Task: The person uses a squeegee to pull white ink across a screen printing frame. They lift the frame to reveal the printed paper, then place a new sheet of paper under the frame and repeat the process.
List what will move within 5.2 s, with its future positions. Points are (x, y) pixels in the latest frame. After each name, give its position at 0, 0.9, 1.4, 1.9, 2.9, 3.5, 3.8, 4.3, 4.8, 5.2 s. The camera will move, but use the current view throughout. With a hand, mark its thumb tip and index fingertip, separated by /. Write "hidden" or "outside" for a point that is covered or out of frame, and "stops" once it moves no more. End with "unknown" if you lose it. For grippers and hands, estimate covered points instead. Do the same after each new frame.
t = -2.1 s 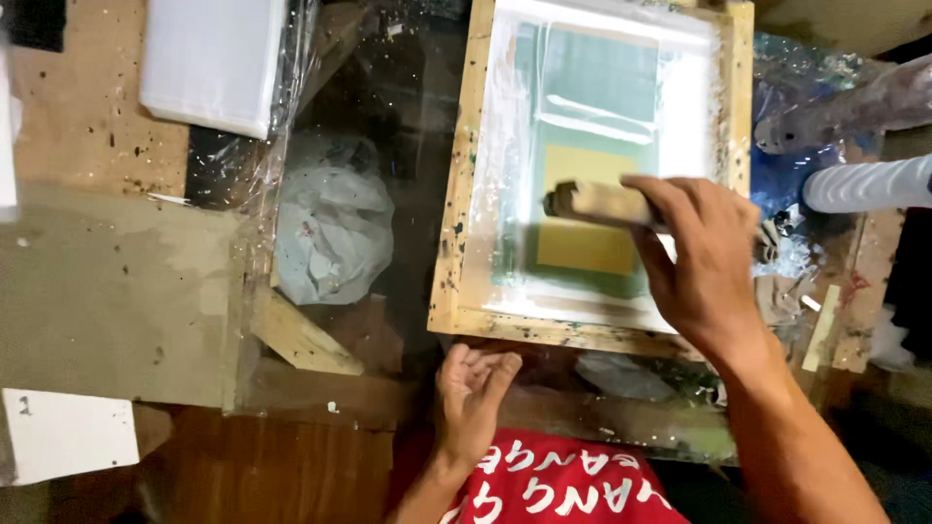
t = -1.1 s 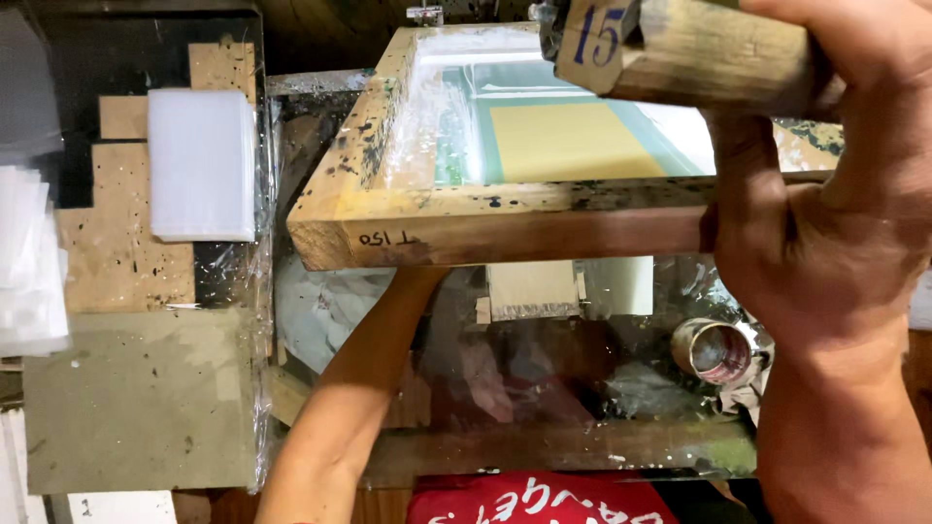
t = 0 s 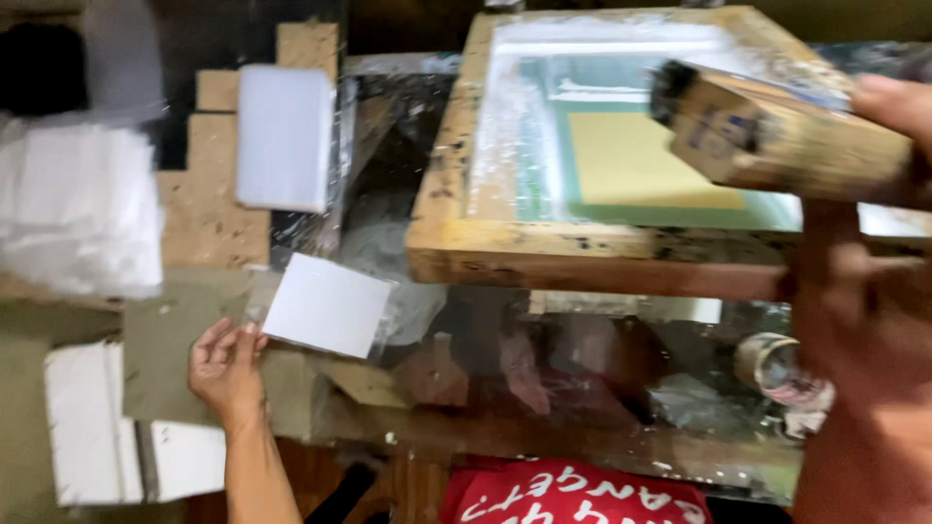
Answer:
wooden squeegee: (786, 134) (596, 333) (595, 144) (596, 242) (600, 104) (541, 111) (566, 123) (572, 185) (633, 103) (620, 174)
wooden screen printing frame: (641, 143) (605, 197) stops
white printed sheet: (326, 306) (271, 350) (271, 350) (271, 350) (271, 350) (271, 350) (271, 350) (271, 350) hidden hidden
left hand: (251, 334)/(230, 331) (529, 410)/(505, 390) (531, 404)/(509, 372) (527, 403)/(504, 384) (523, 389)/(502, 351) (523, 383)/(497, 346) (524, 386)/(498, 346) (524, 388)/(508, 363) (521, 388)/(502, 359) (520, 384)/(505, 385)
right hand: (839, 155)/(871, 102) (631, 351)/(609, 310) (632, 170)/(602, 130) (627, 257)/(603, 221) (627, 130)/(618, 99) (560, 117)/(549, 107) (587, 125)/(574, 118) (593, 185)/(578, 177) (655, 114)/(644, 96) (645, 184)/(634, 173)

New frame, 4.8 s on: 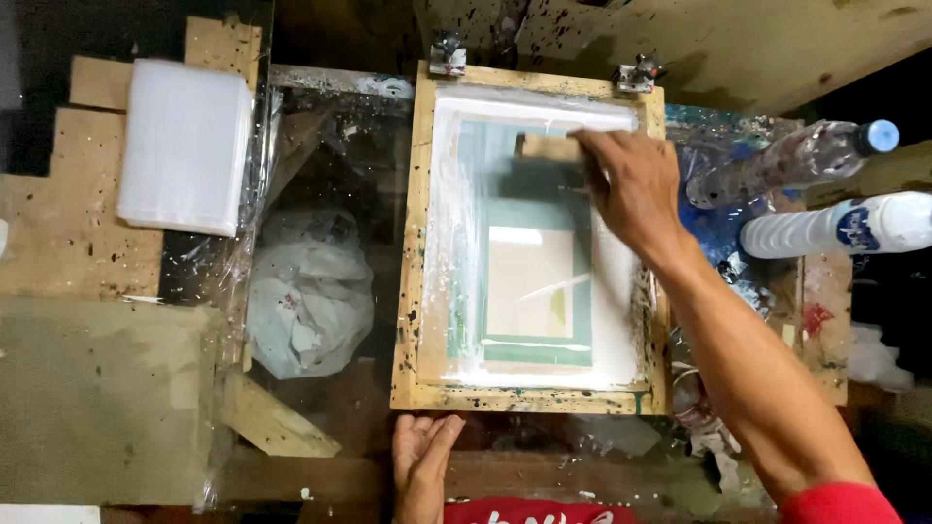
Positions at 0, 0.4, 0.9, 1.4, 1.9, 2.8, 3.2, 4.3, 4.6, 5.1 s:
wooden squeegee: (565, 150) (553, 217) (553, 352) (519, 314) (525, 266) (515, 218) (540, 333) (697, 200) (802, 113) (775, 126)
wooden screen printing frame: (533, 240) (535, 235) (533, 235) (523, 246) (527, 233) (531, 239) (528, 240) (559, 178) (578, 141) (579, 149)
left hand: (454, 430)/(434, 399) (454, 427)/(438, 428) (446, 428)/(427, 443) (452, 430)/(434, 429) (457, 419)/(443, 404) (456, 408)/(444, 407) (459, 420)/(447, 413) (438, 200)/(442, 209) (441, 205)/(443, 213) (432, 223)/(435, 231)
right hand: (585, 162)/(575, 145) (576, 228)/(566, 217) (577, 377)/(564, 337) (540, 329)/(526, 298) (549, 291)/(534, 244) (539, 242)/(521, 202) (566, 358)/(568, 317) unknown

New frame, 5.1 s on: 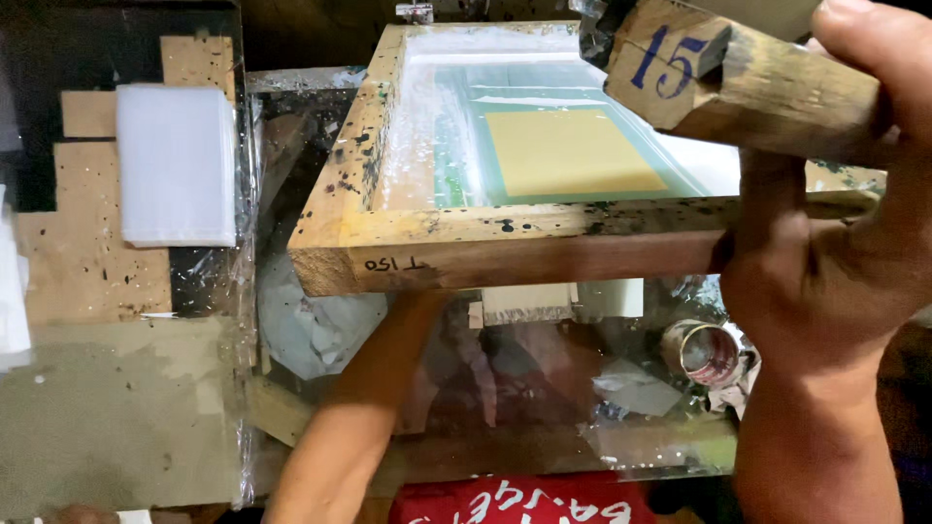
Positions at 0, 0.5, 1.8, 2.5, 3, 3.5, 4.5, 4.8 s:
wooden squeegee: (750, 84) (738, 115) (522, 156) (529, 357) (527, 165) (493, 93) (517, 290) (497, 165)
wooden screen printing frame: (550, 134) (575, 153) (530, 220) (526, 226) (527, 220) stops
white printed sheet: (524, 297) (530, 308) (325, 374) hidden hidden hidden hidden hidden
left hand: (435, 219)/(438, 227) (476, 296)/(476, 277) (481, 421)/(454, 410) (482, 420)/(456, 421) (479, 409)/(465, 397) (476, 410)/(460, 386) (480, 416)/(463, 409) (477, 409)/(460, 412)
right hand: (781, 97)/(837, 39) (791, 134)/(842, 74) (556, 171)/(537, 151) (572, 363)/(539, 334) (562, 188)/(544, 164) (520, 120)/(508, 94) (547, 294)/(529, 273) (533, 186)/(507, 155)

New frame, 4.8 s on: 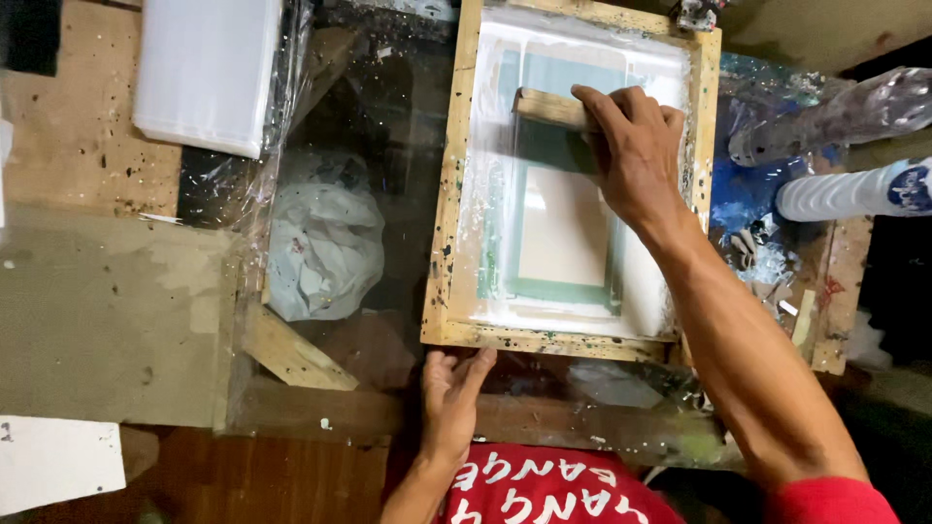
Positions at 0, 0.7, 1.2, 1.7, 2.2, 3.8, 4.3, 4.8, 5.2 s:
wooden squeegee: (565, 112) (546, 270) (561, 133) (550, 273) (563, 157) outside outside (815, 195) (700, 273)
wooden screen printing frame: (574, 178) (571, 177) (568, 180) (569, 178) (571, 182) (679, 83) (699, 78) (654, 119) (623, 149)
white printed sheet: hidden hidden hidden hidden hidden (597, 250) (570, 262) (295, 276) (259, 289)
left hand: (489, 361)/(469, 363) (485, 349)/(469, 330) (484, 350)/(470, 336) (486, 350)/(469, 336) (488, 368)/(453, 369) (420, 180)/(423, 186) (452, 206)/(457, 194) (196, 279)/(170, 267) (465, 379)/(416, 330)
right hand: (595, 143)/(581, 103) (579, 290)/(559, 254) (584, 170)/(576, 117) (578, 294)/(555, 261) (591, 187)/(571, 139) outside outside unknown

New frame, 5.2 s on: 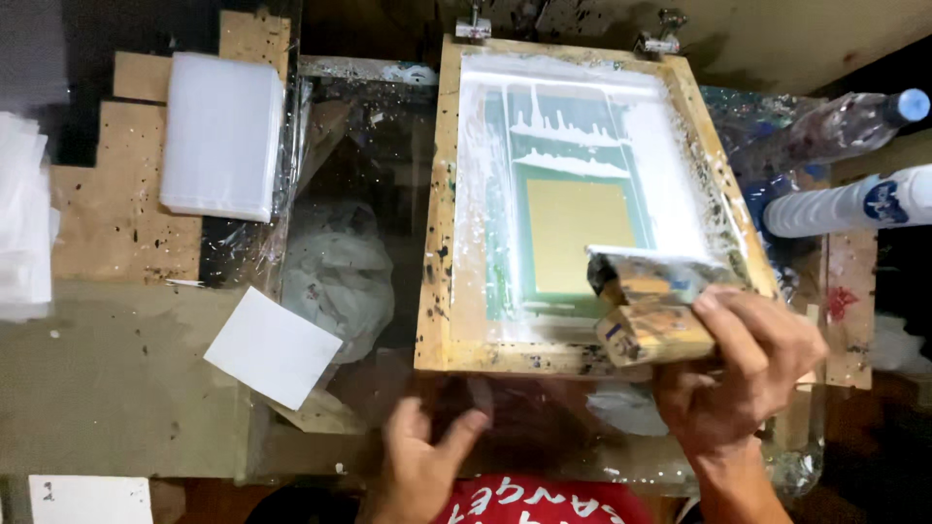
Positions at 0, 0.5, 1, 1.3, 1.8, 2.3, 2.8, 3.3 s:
wooden squeegee: (663, 309) (550, 138) (545, 238) (549, 339) (547, 269) (540, 274) (535, 303) (532, 177)
wooden screen printing frame: (580, 201) (561, 219) (561, 220) (561, 222) (561, 218) (554, 218) (551, 220) (546, 223)
left hand: (467, 420)/(420, 374) (501, 415)/(473, 410) (500, 413)/(476, 390) (501, 409)/(478, 391) (504, 410)/(475, 403) (490, 390)/(479, 388) (489, 387)/(476, 389) (488, 389)/(474, 378)
right hand: (689, 354)/(710, 304) (579, 155)/(567, 137) (569, 251)/(556, 233) (587, 355)/(564, 327) (575, 280)/(562, 251) (572, 297)/(554, 255) (569, 321)/(540, 287) (566, 207)/(543, 163)

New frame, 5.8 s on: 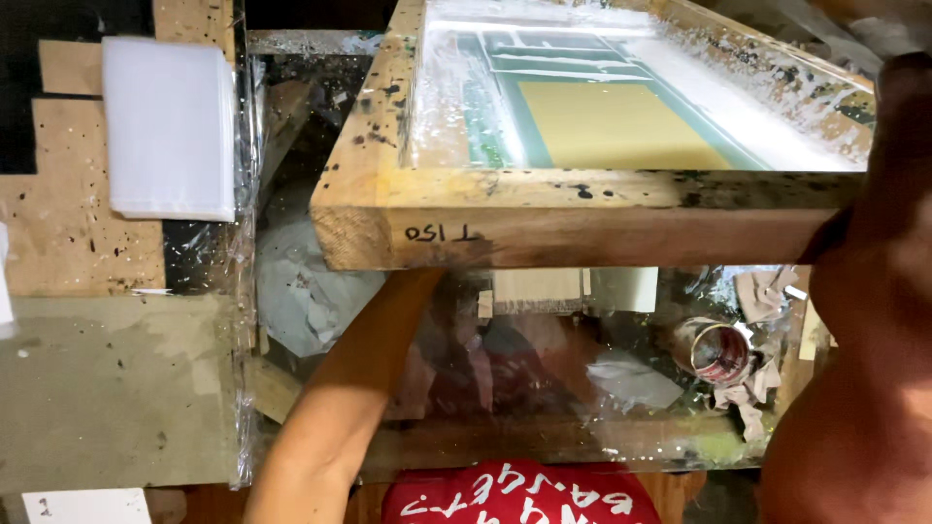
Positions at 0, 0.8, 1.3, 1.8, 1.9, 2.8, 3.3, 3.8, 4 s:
wooden squeegee: hidden hidden hidden (627, 305) (623, 286) outside (597, 43) stops
wooden screen printing frame: hidden hidden (653, 105) (566, 184) (565, 185) (562, 201) stops
white printed sheet: (539, 284) (442, 280) (209, 355) (196, 389) (196, 389) hidden hidden hidden hidden
left hand: (445, 202)/(447, 212) (357, 252)/(351, 266) (107, 440)/(75, 447) (516, 417)/(479, 396) (507, 405)/(476, 394) (497, 381)/(478, 363) (480, 391)/(460, 395) (483, 371)/(463, 370) (467, 382)/(454, 388)

